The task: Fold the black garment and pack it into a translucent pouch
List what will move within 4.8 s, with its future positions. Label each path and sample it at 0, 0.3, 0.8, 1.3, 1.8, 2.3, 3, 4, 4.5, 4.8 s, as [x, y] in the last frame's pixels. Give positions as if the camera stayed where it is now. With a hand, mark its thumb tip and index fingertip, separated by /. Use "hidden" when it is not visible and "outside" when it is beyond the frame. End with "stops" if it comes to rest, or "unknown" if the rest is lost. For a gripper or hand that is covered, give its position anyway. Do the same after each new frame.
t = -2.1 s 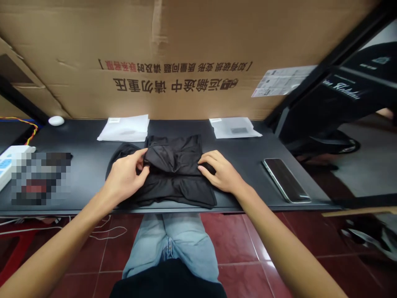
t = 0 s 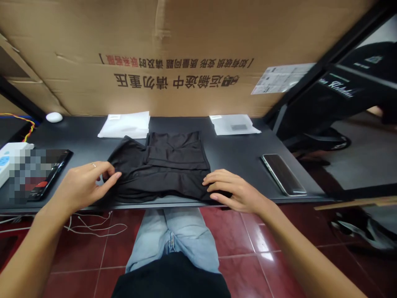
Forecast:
black fabric garment: [163, 171] [166, 172] [165, 168] [169, 169] [166, 168] [170, 173] [170, 182] stops
translucent white pouch: [234, 125] [234, 125] [234, 125] [234, 125] [234, 125] [234, 125] [223, 112] [166, 152] [168, 152] [171, 152]
left hand: [116, 176]/[111, 177] [147, 165]/[154, 157] [148, 140]/[156, 137] [167, 159]/[162, 140] [142, 173]/[132, 146] [137, 176]/[131, 149] [122, 164]/[122, 155] [196, 165]/[194, 164] [191, 162]/[185, 165] [171, 163]/[167, 164]
right hand: [210, 196]/[207, 194] [202, 170]/[197, 165] [206, 137]/[203, 137] [175, 160]/[178, 140] [188, 187]/[190, 154] [209, 154]/[213, 131] [231, 123]/[231, 115] [201, 163]/[196, 167] [200, 162]/[197, 168] [199, 162]/[199, 168]

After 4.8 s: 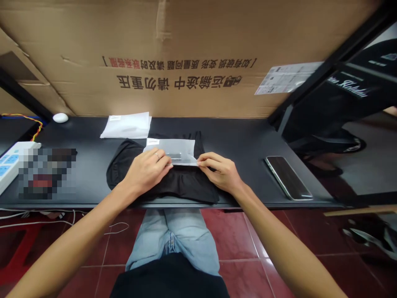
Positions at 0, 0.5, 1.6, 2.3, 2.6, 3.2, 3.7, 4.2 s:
black fabric garment: hidden hidden hidden [168, 151] [179, 161] [187, 159] [186, 160] [193, 162]
translucent white pouch: [171, 152] [168, 154] [175, 148] [168, 138] [137, 115] [130, 124] [130, 125] [125, 125]
left hand: [171, 163]/[167, 164] [140, 166]/[139, 166] [166, 149]/[163, 149] [151, 136]/[151, 133] [120, 110]/[120, 109] [139, 121]/[138, 113] [146, 129]/[143, 120] [192, 167]/[189, 156]
right hand: [199, 163]/[199, 169] [200, 162]/[201, 168] [168, 164]/[165, 152] [182, 156]/[170, 152] [197, 169]/[179, 165] [204, 160]/[191, 153] [210, 158]/[191, 157] [213, 163]/[199, 161]

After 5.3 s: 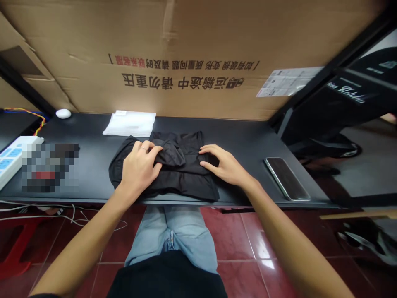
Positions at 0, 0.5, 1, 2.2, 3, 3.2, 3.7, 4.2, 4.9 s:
black fabric garment: [176, 156] [161, 155] [161, 159] [165, 161] [167, 164] [168, 165] [168, 159] stops
left hand: [155, 159]/[159, 149] [124, 157]/[112, 138] [115, 154]/[113, 151] [150, 130]/[152, 127] [145, 182]/[134, 147] [139, 165]/[136, 146] [136, 149]/[138, 142] [135, 149]/[136, 143] [134, 150]/[131, 137]
right hand: [202, 161]/[199, 155] [201, 158]/[202, 151] [212, 170]/[213, 171] [202, 128]/[204, 131] [189, 182]/[189, 146] [193, 175]/[192, 144] [200, 165]/[198, 144] [200, 164]/[198, 144] unknown

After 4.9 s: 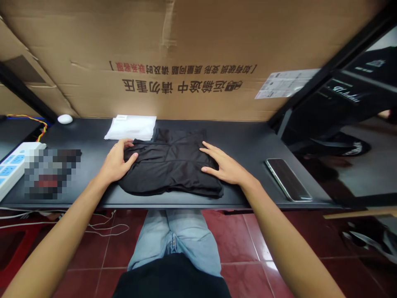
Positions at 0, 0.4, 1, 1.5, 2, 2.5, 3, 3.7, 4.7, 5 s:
left hand: [136, 154]/[133, 141] [136, 154]/[136, 145] [136, 153]/[136, 147] [136, 154]/[135, 147] [135, 153]/[136, 147] [144, 147]/[142, 140] [162, 133]/[162, 129] [151, 152]/[158, 156] [123, 190]/[127, 188] [123, 185]/[127, 185]

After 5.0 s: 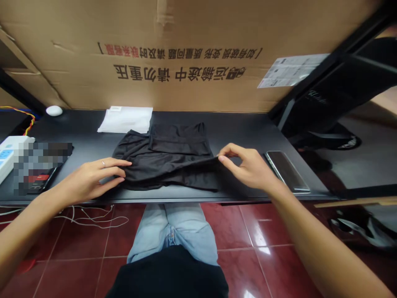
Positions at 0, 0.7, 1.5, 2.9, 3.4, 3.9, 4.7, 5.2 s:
black fabric garment: [166, 162] [163, 148] [152, 144] [165, 146] [168, 144] [185, 153] [183, 147] [173, 158]
left hand: [119, 180]/[123, 180] [130, 140]/[122, 133] [118, 134]/[116, 136] [153, 144]/[142, 153] [154, 135]/[146, 127] [178, 159]/[184, 152] [182, 144]/[171, 144] [176, 142]/[176, 133]
right hand: [219, 157]/[221, 160] [203, 150]/[199, 148] [150, 171]/[142, 153] [180, 157]/[171, 150] [166, 178]/[160, 154] [192, 155]/[184, 153] [193, 168]/[187, 141] [187, 162]/[168, 148]

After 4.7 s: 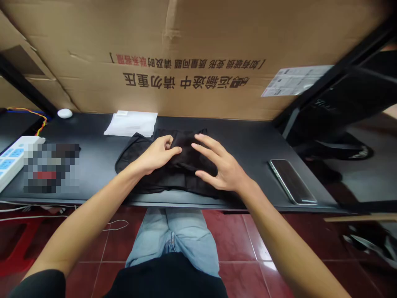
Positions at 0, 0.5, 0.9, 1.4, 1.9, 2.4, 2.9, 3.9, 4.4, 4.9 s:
black fabric garment: [185, 152] [175, 163] [172, 159] [190, 159] [190, 161] [190, 161] [191, 151] [181, 151] [179, 152] [177, 154]
translucent white pouch: [132, 123] [132, 123] [132, 123] [132, 123] [134, 123] [134, 123] [160, 118] [179, 132] [176, 137] [178, 142]
left hand: [184, 149]/[173, 149] [179, 147]/[178, 138] unknown
right hand: [194, 173]/[189, 146] [189, 167]/[171, 152] [179, 162]/[165, 150] [200, 165]/[181, 153] [208, 168]/[182, 153] [207, 166]/[183, 154] [196, 158]/[182, 144] [194, 155]/[177, 138] [184, 152]/[171, 144] unknown

